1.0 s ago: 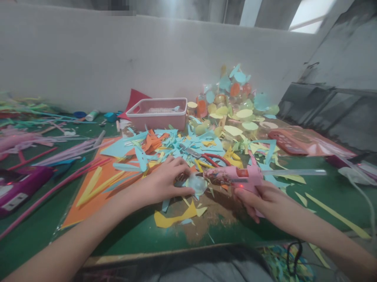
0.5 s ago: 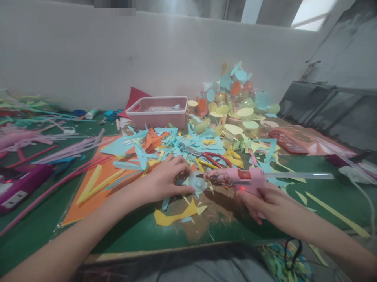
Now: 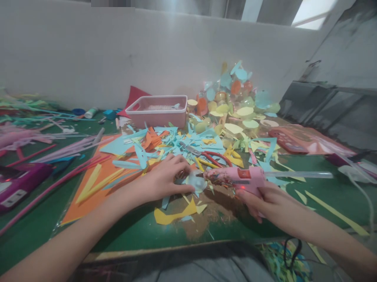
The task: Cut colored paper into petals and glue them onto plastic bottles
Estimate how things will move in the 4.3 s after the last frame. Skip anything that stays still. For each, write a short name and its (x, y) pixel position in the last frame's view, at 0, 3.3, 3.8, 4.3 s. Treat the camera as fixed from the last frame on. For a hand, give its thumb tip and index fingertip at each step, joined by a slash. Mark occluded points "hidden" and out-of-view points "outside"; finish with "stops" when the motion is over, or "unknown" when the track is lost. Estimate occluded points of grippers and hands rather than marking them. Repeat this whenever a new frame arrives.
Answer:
pink hot glue gun: (247, 179) (285, 176) stops
left hand: (195, 189)/(193, 177) (154, 104)/(150, 103) (172, 110)/(170, 111) unknown

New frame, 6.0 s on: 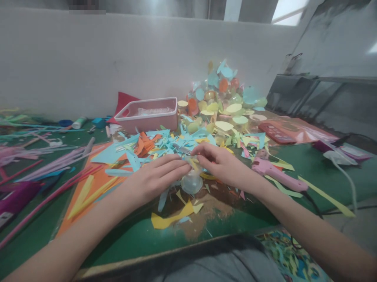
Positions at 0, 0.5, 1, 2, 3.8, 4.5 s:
pink hot glue gun: (272, 170) (272, 170) (272, 170) (272, 170) (295, 153) (264, 165)
pale yellow paper strip: (284, 188) (284, 188) (284, 188) (284, 188) (292, 159) (265, 172)
left hand: (175, 178)/(195, 169) (176, 177)/(194, 171) (173, 172)/(190, 163) (176, 175)/(184, 174) (190, 190)/(187, 177) (191, 193)/(190, 179)
right hand: (197, 158)/(192, 158) (196, 162)/(194, 161) (198, 160)/(193, 160) (196, 159)/(193, 160) (274, 165)/(273, 180) (244, 179)/(246, 195)

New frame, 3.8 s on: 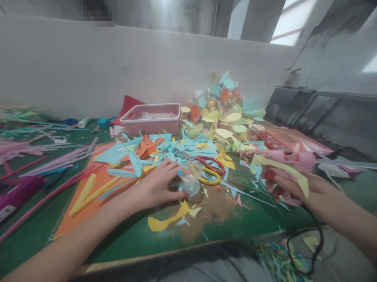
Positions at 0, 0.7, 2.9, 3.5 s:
pink hot glue gun: (289, 163) (263, 171) (236, 158) (241, 162)
pale yellow paper strip: (287, 168) (262, 179) (238, 167) (244, 173)
right hand: (269, 173)/(269, 188) (241, 185)/(242, 201) (221, 172)/(210, 166) (223, 178)/(229, 195)

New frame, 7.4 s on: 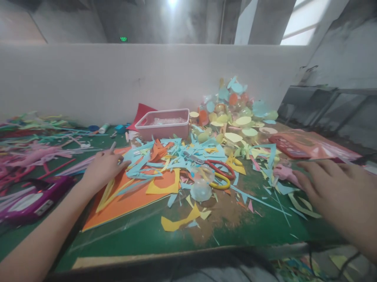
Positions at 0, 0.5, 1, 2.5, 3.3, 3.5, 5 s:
light blue paper sheet: (128, 157) (122, 157) hidden (194, 181) (192, 178) (190, 178) (199, 174)

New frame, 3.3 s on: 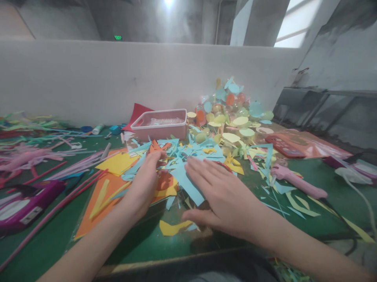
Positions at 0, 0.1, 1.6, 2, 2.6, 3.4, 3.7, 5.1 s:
light blue paper sheet: (190, 180) (189, 180) (198, 176) (200, 177) (203, 175) (204, 174) (196, 158) (164, 130)
yellow-handled scissors: (212, 178) (212, 178) (212, 178) (212, 178) (212, 178) (211, 178) (211, 178) (213, 160)
right hand: (178, 221)/(182, 166) (177, 227)/(183, 166) (213, 190)/(204, 149) unknown

